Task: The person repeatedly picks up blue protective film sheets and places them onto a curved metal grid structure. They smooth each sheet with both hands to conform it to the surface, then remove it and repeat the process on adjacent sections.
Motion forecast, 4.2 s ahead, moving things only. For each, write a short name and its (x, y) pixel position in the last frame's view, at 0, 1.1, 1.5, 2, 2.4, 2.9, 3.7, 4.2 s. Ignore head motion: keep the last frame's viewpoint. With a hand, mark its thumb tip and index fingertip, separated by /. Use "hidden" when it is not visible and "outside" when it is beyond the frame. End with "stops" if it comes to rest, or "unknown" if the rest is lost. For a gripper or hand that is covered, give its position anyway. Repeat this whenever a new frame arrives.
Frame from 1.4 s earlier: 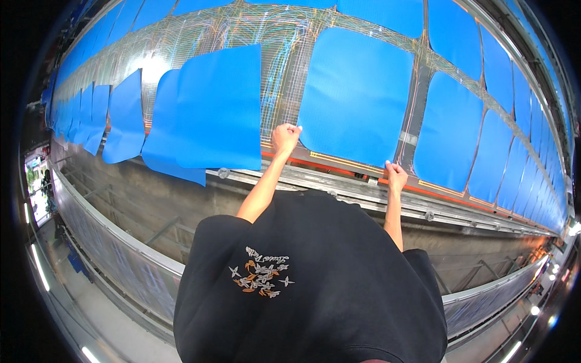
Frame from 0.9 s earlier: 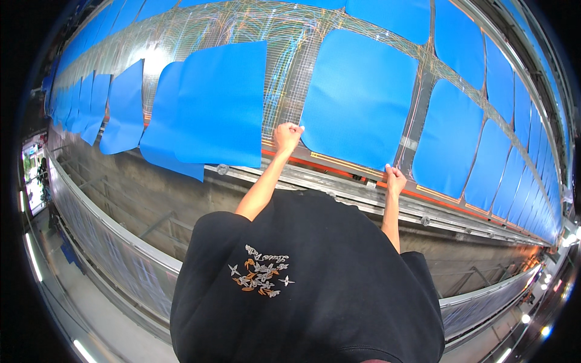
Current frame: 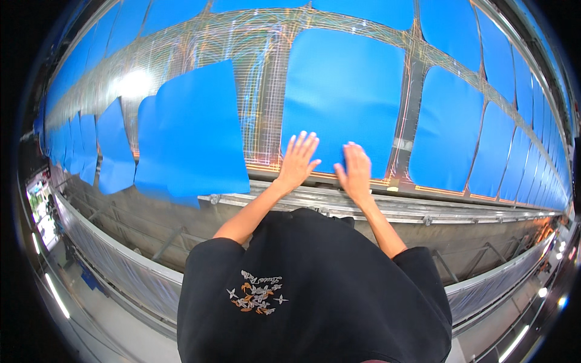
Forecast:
blue film sheet: (343, 104) (337, 113) (339, 112) (342, 117) (336, 111) (337, 114) (336, 106) (337, 111)
left hand: (317, 159)/(313, 139) (321, 46)/(311, 27) (311, 39)/(303, 35) (313, 58)/(313, 54) (354, 94)/(355, 69) (350, 46)/(352, 28) (321, 93)/(307, 72) (326, 49)/(315, 27)
right hand: (341, 166)/(350, 148) (352, 64)/(355, 44) (349, 80)/(357, 57) (335, 123)/(322, 103) (333, 65)/(327, 43) (359, 57)/(358, 37) (321, 170)/(325, 147) (378, 74)/(393, 59)

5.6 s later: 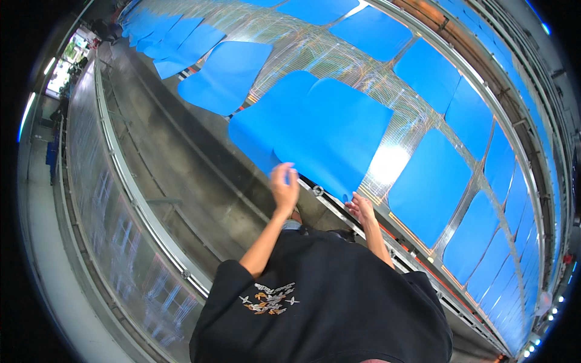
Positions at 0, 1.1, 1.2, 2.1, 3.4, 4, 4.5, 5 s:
blue film sheet: (334, 136) (462, 193) (471, 190) (430, 130) (368, 126) stops
blue film sheet: (263, 123) (287, 3) (290, 30) (279, 74) stops
left hand: (293, 172)/(290, 169) outside (256, 28)/(254, 24) (380, 80)/(389, 96) (316, 128)/(312, 129) stops
right hand: (355, 190)/(354, 199) (482, 229)/(481, 223) (484, 233)/(484, 230) (489, 125)/(487, 122) (382, 179)/(382, 182) stops

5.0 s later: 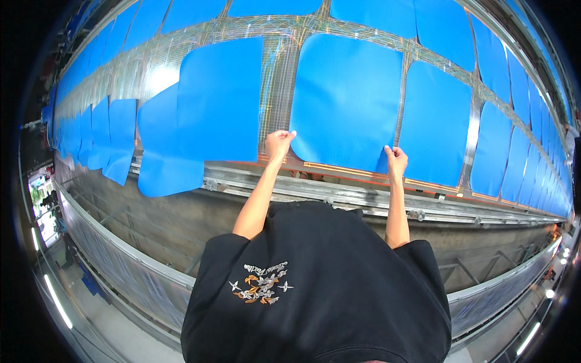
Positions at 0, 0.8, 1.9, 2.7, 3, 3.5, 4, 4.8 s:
left hand: (294, 133)/(288, 135) (298, 71)/(293, 74) (298, 71)/(292, 75) (292, 139)/(287, 141) (291, 138)/(287, 141) (289, 140)/(285, 141) (342, 123)/(340, 102) (359, 91)/(364, 73)
right hand: (386, 146)/(388, 151) (399, 89)/(400, 95) (398, 90)/(401, 96) (384, 164)/(386, 169) (384, 164)/(386, 168) (384, 165)/(387, 170) (335, 139)/(338, 118) (377, 87)/(387, 73)

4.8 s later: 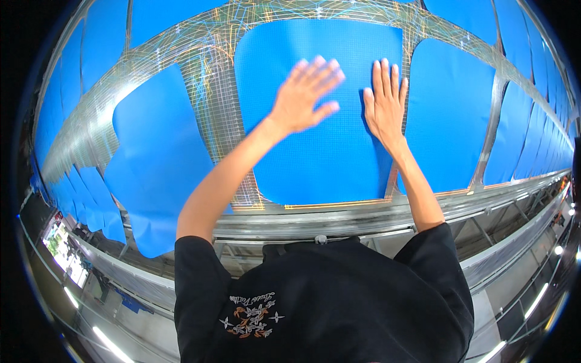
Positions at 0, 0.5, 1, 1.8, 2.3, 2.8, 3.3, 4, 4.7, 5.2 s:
blue film sheet: (320, 113) (340, 107) (326, 112) (330, 160) (297, 157) (291, 228) (289, 244) (231, 283) stops
blue film sheet: (162, 145) (162, 145) (162, 145) (162, 145) (162, 145) (162, 145) (162, 145) (168, 154) (130, 272) outside
blue film sheet: (141, 218) (141, 218) (141, 218) (141, 218) (141, 218) (141, 218) (141, 218) (141, 218) (142, 209) (109, 213)
left hand: (336, 104)/(341, 73) (325, 87)/(322, 53) (318, 44)/(315, 13) (306, 96)/(286, 68) (307, 43)/(293, 18) (321, 198)/(310, 171) (308, 191)/(299, 174) (211, 258)/(215, 245) (163, 234)/(173, 232) (97, 226)/(104, 228)
right hand: (364, 88)/(377, 64) (368, 111)/(386, 87) (329, 41)/(338, 11) (345, 172)/(370, 154) (355, 42)/(370, 19) (327, 196)/(337, 174) (326, 183)/(334, 169) (243, 165)/(251, 163) outside outside

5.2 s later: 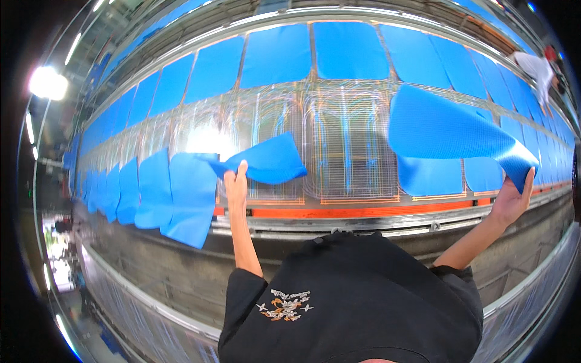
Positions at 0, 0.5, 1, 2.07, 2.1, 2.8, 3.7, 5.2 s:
blue film sheet: (449, 132) (480, 203) (469, 194) (401, 211) (400, 202) (358, 118) (349, 142) (348, 144)
blue film sheet: (265, 162) (169, 114) (226, 172) (230, 186) stops
left hand: (244, 161)/(243, 173) (122, 114)/(119, 107) (218, 212)/(217, 208) (317, 162)/(329, 157) (317, 151)/(329, 148) (309, 142)/(312, 147) (307, 181)/(305, 186) (306, 185)/(304, 189)
right hand: (531, 179)/(527, 162) (533, 222)/(532, 206) (516, 227)/(515, 212) (496, 213)/(489, 213) (499, 199)/(491, 199) (411, 144)/(410, 145) (390, 177)/(392, 180) (389, 180)/(392, 183)

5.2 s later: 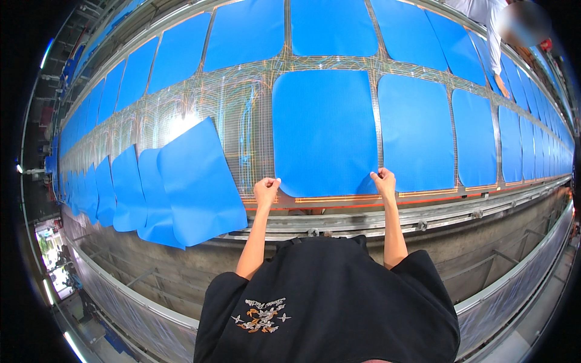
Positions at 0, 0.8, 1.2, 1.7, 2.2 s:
left hand: (279, 179)/(276, 183) (281, 177)/(278, 180) (279, 177)/(278, 179) (280, 177)/(277, 181) (303, 177)/(292, 162)
right hand: (372, 173)/(375, 175) (375, 175)/(378, 177) (375, 176)/(378, 179) (375, 176)/(378, 180) (339, 175)/(346, 160)

